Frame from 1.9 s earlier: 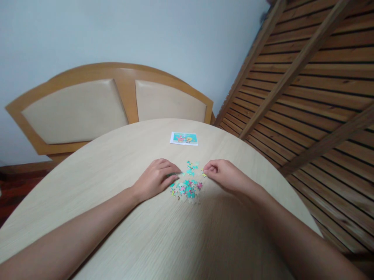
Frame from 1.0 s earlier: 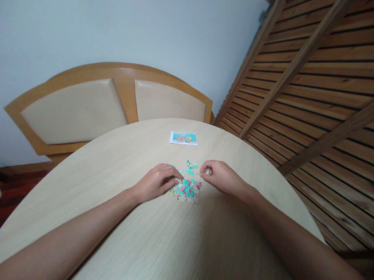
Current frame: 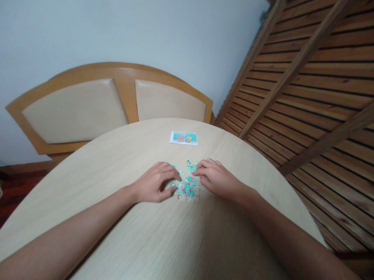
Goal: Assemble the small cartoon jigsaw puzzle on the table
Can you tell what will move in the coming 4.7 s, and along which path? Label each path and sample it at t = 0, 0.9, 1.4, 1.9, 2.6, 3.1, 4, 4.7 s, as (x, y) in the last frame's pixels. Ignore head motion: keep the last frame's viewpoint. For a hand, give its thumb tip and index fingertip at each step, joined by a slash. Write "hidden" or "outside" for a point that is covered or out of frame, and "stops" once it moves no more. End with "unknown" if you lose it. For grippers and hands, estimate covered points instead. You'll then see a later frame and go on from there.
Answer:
left hand: (176, 189)/(181, 183) (173, 178)/(174, 181) (172, 176)/(177, 174) (181, 192)/(191, 181) (182, 200)/(192, 181) (183, 198)/(192, 183) (181, 188)/(188, 183) (181, 189)/(187, 183)
right hand: (199, 176)/(192, 176) (199, 171)/(199, 173) (195, 184)/(193, 182) (197, 171)/(196, 174) (195, 173)/(193, 173) (197, 171)/(194, 171) (196, 177)/(197, 178) (197, 187)/(197, 186)

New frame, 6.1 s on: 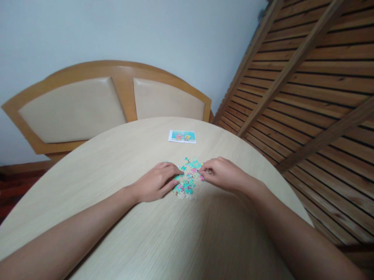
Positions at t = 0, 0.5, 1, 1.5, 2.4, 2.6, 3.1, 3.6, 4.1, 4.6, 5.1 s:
left hand: (179, 182)/(185, 176) (179, 184)/(186, 178) (181, 194)/(186, 184) (181, 197)/(185, 193) (180, 202)/(189, 198) (180, 194)/(187, 189) (177, 191)/(181, 184) (174, 179)/(178, 177) (173, 174)/(174, 173) (178, 189)/(182, 170) (170, 173)/(178, 161)
right hand: (203, 174)/(200, 177) (201, 174)/(200, 174) (198, 186)/(197, 181) (201, 180)/(198, 179) (196, 185)/(195, 182) (197, 183)/(197, 184) (195, 197)/(190, 192) (194, 201)/(192, 199) (197, 201)/(191, 203) (192, 204)/(187, 185) (167, 225)/(169, 180)

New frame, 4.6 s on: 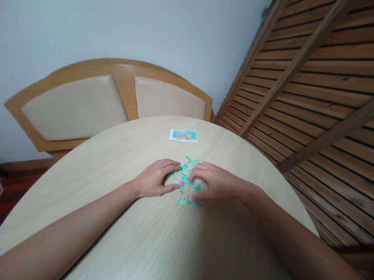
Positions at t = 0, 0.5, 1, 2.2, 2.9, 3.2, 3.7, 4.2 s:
pile of small colorful jigsaw pieces: (185, 178) (185, 181) (182, 181) (180, 178) (179, 177) (182, 175) (178, 160) (178, 162)
left hand: (179, 188)/(183, 169) (171, 172)/(179, 160) (178, 186)/(182, 162) (177, 190)/(183, 168) (181, 187)/(179, 161) (175, 172)/(176, 160) (165, 158)/(164, 149) (176, 173)/(175, 158)
right hand: (192, 203)/(188, 184) (167, 223)/(170, 179) (180, 188)/(186, 162) (176, 188)/(186, 159) (179, 179)/(178, 160) (166, 217)/(181, 170) (165, 165)/(178, 149) (174, 185)/(182, 159)

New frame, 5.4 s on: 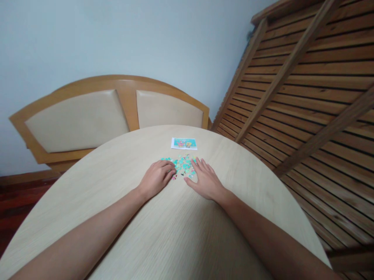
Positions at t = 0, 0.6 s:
left hand: (175, 171)/(177, 172) (178, 178)/(180, 165)
right hand: (186, 178)/(191, 160) (184, 193)/(180, 171)

